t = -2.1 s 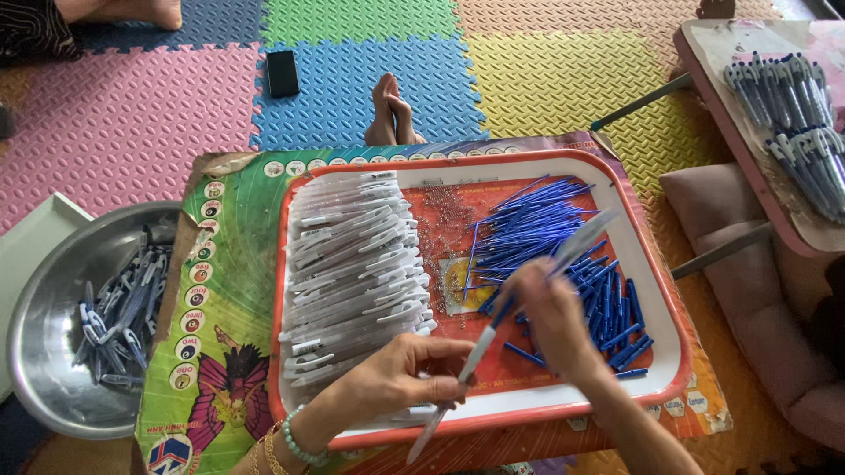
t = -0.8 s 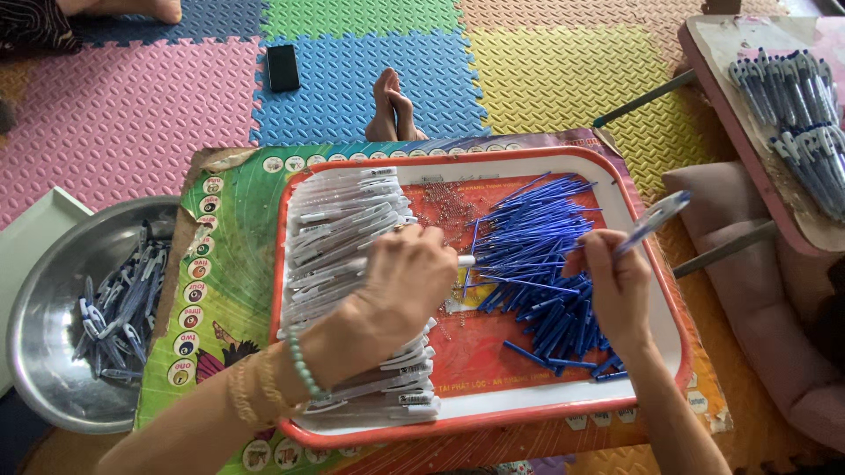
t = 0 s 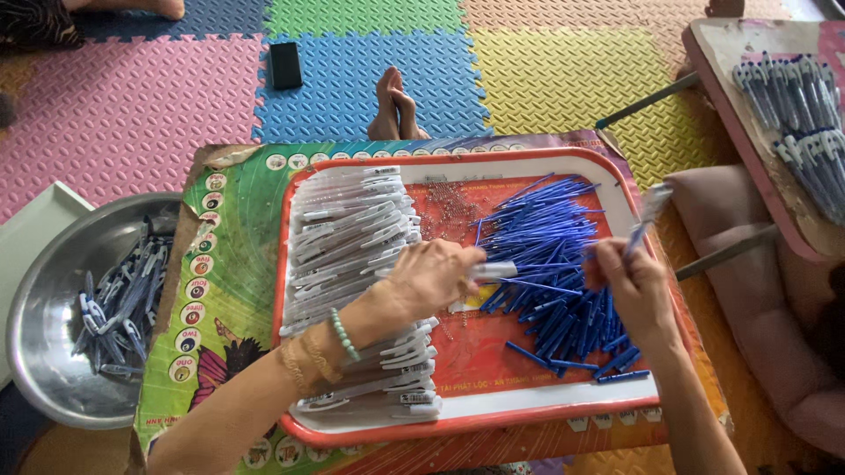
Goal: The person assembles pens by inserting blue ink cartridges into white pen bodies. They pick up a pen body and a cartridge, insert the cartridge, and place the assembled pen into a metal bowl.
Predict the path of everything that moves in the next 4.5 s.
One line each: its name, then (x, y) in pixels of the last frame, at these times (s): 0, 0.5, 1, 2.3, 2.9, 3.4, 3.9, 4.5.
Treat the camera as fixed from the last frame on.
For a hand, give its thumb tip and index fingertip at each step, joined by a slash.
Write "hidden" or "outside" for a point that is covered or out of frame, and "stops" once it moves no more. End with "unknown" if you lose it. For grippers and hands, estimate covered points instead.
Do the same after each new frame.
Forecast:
blue and white retractable pen: (638, 235) (636, 268) (632, 274) (630, 283) (641, 288) (634, 307) (601, 326) (567, 330)
white translucent pen body: (452, 273) (364, 281) hidden hidden hidden hidden hidden hidden
white translucent pen with clip: hidden hidden hidden hidden (305, 473) (249, 467) (362, 426) (455, 343)
blue pen plunger: hidden hidden hidden hidden hidden (279, 430) (385, 376) (463, 272)
left hand: (478, 285)/(477, 267) (397, 311)/(405, 278) (383, 313)/(384, 267) (293, 385)/(258, 323) (306, 446)/(272, 366) outside/(258, 452) (355, 452)/(362, 434) (461, 342)/(479, 321)
right hand: (600, 249)/(588, 253) (611, 273)/(603, 257) (607, 278)/(593, 267) (603, 287)/(589, 273) (609, 291)/(588, 282) (604, 312)/(565, 319) (562, 321)/(530, 333) (494, 333)/(503, 325)

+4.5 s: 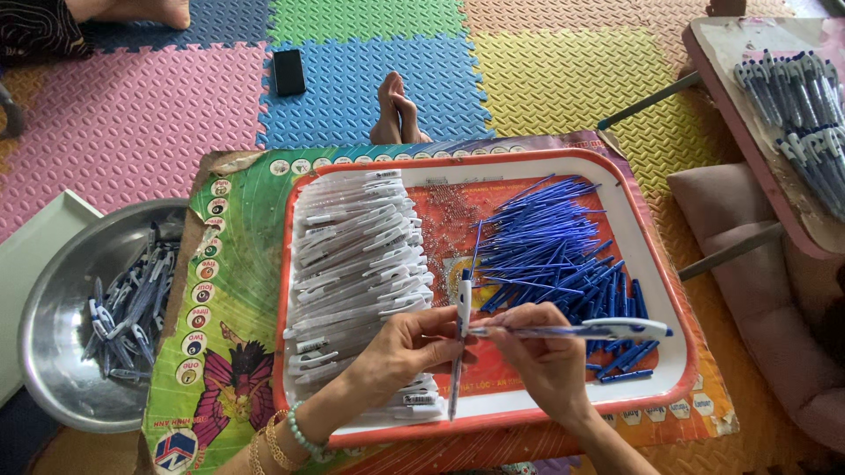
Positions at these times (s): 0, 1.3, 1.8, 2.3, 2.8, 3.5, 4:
blue and white retractable pen: (570, 331) (619, 359) (555, 275) (641, 263) (565, 242) (595, 250) (615, 247)
white translucent pen with clip: (459, 346) (465, 351) (472, 380) (449, 385) (451, 376) (408, 259) (377, 384)
blue pen plunger: (466, 274) (486, 280) (511, 303) hidden hidden hidden hidden
left hand: (465, 344)/(483, 323) (472, 352)/(492, 326) (485, 386)/(513, 341) (462, 376)/(475, 304) (472, 371)/(495, 307) (423, 272)/(433, 274) (391, 393)/(394, 375)
right hand: (497, 335)/(507, 327) (528, 330)/(527, 337) (520, 280)/(525, 304) (613, 267)/(611, 293) (533, 256)/(524, 262) (568, 241)/(553, 244) (581, 248)/(571, 249)

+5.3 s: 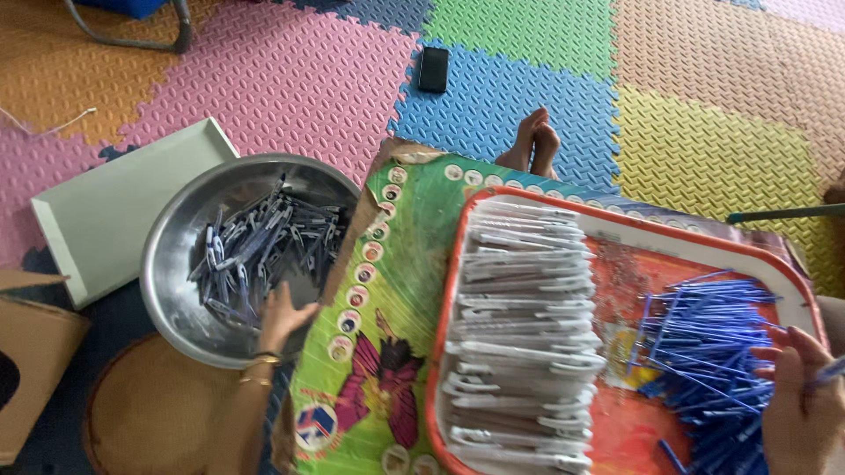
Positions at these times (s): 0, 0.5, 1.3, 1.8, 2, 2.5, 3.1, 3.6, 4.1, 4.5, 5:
blue and white retractable pen: (825, 376) (838, 370) outside outside outside outside outside outside outside outside outside
bunch of blue and white pens: hidden (250, 274) (257, 291) (253, 317) (247, 336) (201, 352) (472, 375) (501, 386) (540, 396) stops
white translucent pen with clip: hidden hidden hidden hidden hidden hidden hidden hidden (383, 340) (373, 328) (501, 428)
blue pen plunger: hidden hidden hidden hidden hidden hidden hidden hidden hidden (387, 288) (497, 354)
left hand: (322, 302)/(283, 278) (288, 301)/(221, 282) (267, 308)/(244, 298) (246, 342)/(246, 346) (241, 362)/(239, 356) (207, 372)/(201, 386) (429, 377)/(407, 348) (433, 363)/(388, 315) (399, 358)/(384, 319) (369, 359)/(367, 329) (505, 443)/(513, 411)
right hand: (791, 350)/(790, 330) (824, 365)/(811, 346) (804, 342)/(793, 329) (815, 353)/(800, 340) (840, 372)/(824, 356) outside outside outside outside/(837, 412) outside/(816, 431) outside

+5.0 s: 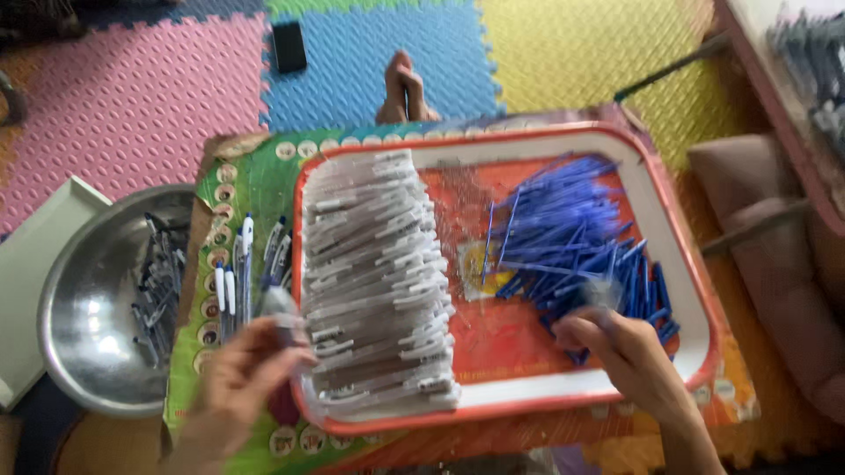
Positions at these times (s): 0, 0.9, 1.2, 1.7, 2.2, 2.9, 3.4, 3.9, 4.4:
blue and white retractable pen: (601, 306) (584, 327) (583, 333) (582, 367) (590, 270) (623, 217) (532, 231) (586, 220) (603, 248)
white translucent pen with clip: (291, 346) (464, 346) (468, 351) (471, 340) (476, 360) (444, 367) (453, 251) (404, 232) (367, 269)
blue pen plunger: (271, 285) (471, 278) (478, 284) (475, 272) (507, 294) hidden hidden hidden hidden
thin blue ink cartridge: hidden hidden hidden hidden hidden hidden hidden (513, 241) (539, 247)
left hand: (294, 356)/(304, 329) (465, 349)/(487, 314) (471, 355)/(490, 321) (478, 343)/(485, 313) (480, 363)/(503, 331) (463, 361)/(472, 323) (480, 264)/(476, 263) (404, 232)/(423, 237) (384, 276)/(396, 264)
right hand: (577, 324)/(562, 336) (503, 333)/(512, 322) (503, 340)/(515, 329) (492, 340)/(504, 337) (544, 280)/(519, 259) (600, 236)/(597, 250) (517, 249)/(487, 249) (562, 247)/(552, 242) (591, 252)/(586, 251)

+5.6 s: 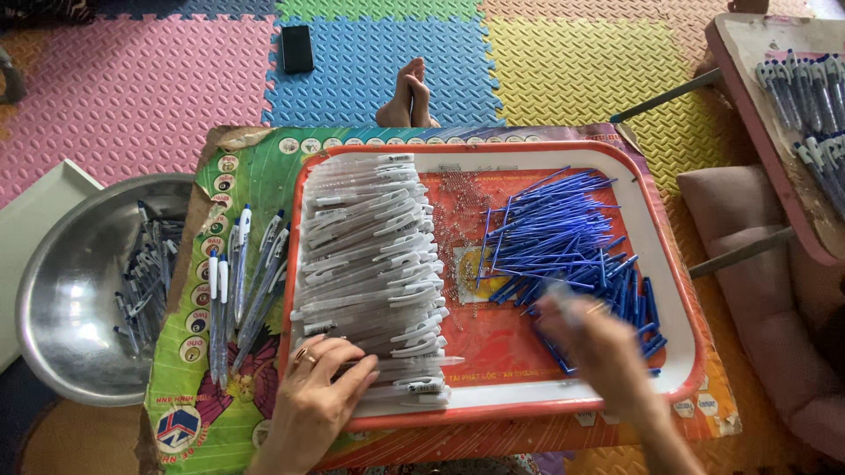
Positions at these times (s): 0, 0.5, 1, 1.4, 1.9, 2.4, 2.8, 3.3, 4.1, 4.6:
blue and white retractable pen: (570, 314) (460, 370) (507, 347) (516, 342) (559, 338) (585, 336) (566, 331) (582, 359) (643, 387) (660, 300)
white translucent pen with clip: (214, 310) (214, 310) (208, 291) (209, 293) (196, 296) (425, 334) (452, 353) (467, 359) (476, 401) (490, 410)
blue pen plunger: hidden hidden (209, 243) (214, 243) (179, 230) (425, 252) (460, 271) (469, 290) (505, 347) (558, 342)
left hand: (375, 370)/(373, 360) (237, 312)/(221, 285) (238, 277)/(224, 256) (223, 294)/(205, 264) (215, 296)/(201, 274) (423, 322)/(444, 302) (453, 348)/(473, 319) (468, 366)/(487, 328) (480, 409)/(495, 400) (488, 420)/(503, 381)
right hand: (549, 332)/(545, 305) (453, 387)/(443, 356) (490, 361)/(476, 352) (497, 357)/(480, 345) (543, 333)/(523, 367) (499, 337)/(505, 331) (488, 333)/(499, 322) (493, 352)/(506, 347) (561, 343)/(526, 347) (596, 308)/(570, 326)

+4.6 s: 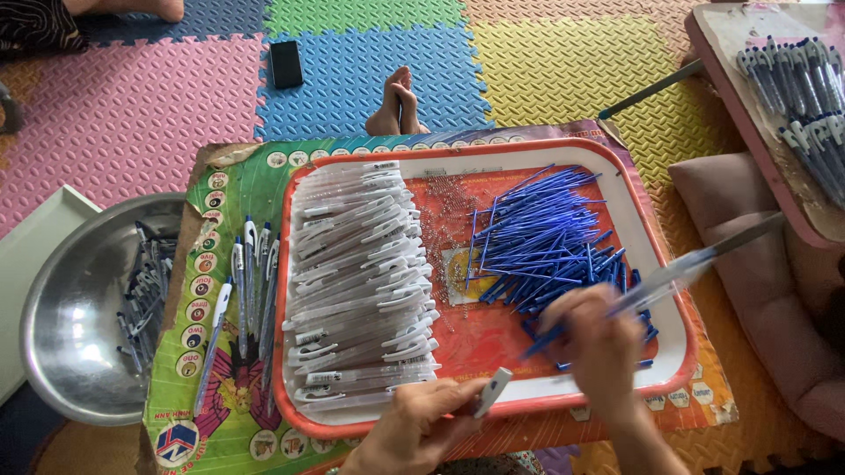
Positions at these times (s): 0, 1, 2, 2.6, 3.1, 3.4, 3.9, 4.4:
blue and white retractable pen: (640, 293) (530, 326) (593, 316) (589, 291) (584, 289) (621, 361) (614, 400) (558, 370)
white translucent pen with clip: (478, 412) (433, 340) (351, 371) (340, 380) (358, 373) (357, 380) stops
thin blue ink cartridge: hidden hidden (531, 302) (530, 289) (522, 278) (530, 282) stops
blue and white retractable pen: (213, 346) (213, 346) (213, 346) (213, 346) (213, 346) (213, 346) (193, 340) (427, 372)
left hand: (478, 421)/(491, 382) (473, 344)/(475, 343) (371, 386)/(370, 351) (325, 388)/(290, 351) (343, 379)/(336, 347) (237, 341)/(227, 320) (207, 358)/(191, 338) (441, 387)/(443, 357)
right hand: (579, 304)/(556, 324) (503, 343)/(480, 342) (579, 312)/(560, 297) (572, 290)/(558, 280) (586, 290)/(566, 264) (579, 326)/(571, 310) (599, 402)/(542, 373) (489, 376)/(496, 366)

